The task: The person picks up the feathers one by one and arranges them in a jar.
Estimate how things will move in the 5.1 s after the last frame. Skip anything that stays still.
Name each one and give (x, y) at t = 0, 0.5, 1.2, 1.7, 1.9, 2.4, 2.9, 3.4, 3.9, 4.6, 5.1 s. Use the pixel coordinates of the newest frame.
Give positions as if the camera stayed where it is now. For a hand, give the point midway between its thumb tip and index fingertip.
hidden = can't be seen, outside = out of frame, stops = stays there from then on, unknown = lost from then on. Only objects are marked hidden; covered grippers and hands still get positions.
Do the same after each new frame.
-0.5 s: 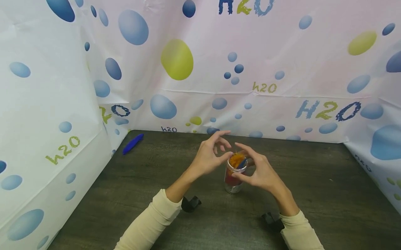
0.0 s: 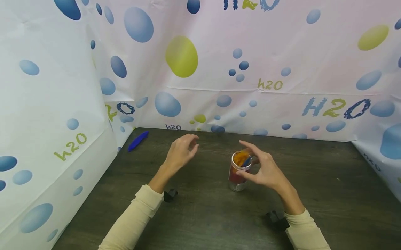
dark blue feather: (138, 141) (138, 141) (138, 141) (134, 139) (139, 136) (146, 135) (155, 132) (181, 123) (198, 121) (216, 126) (229, 137)
left hand: (197, 143) (168, 138) (150, 139) (146, 137) (144, 136) (142, 137) (153, 129) (173, 123) (189, 120) (207, 114) (223, 114)

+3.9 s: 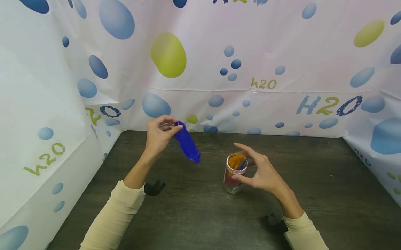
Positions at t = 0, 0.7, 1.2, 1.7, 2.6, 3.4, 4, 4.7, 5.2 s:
dark blue feather: (187, 142) (208, 146) (224, 155) (228, 151) (234, 165) (236, 172) (235, 167) (235, 173) (235, 173)
left hand: (179, 124) (199, 119) (215, 119) (220, 114) (230, 129) (236, 141) (232, 135) (238, 147) (236, 149)

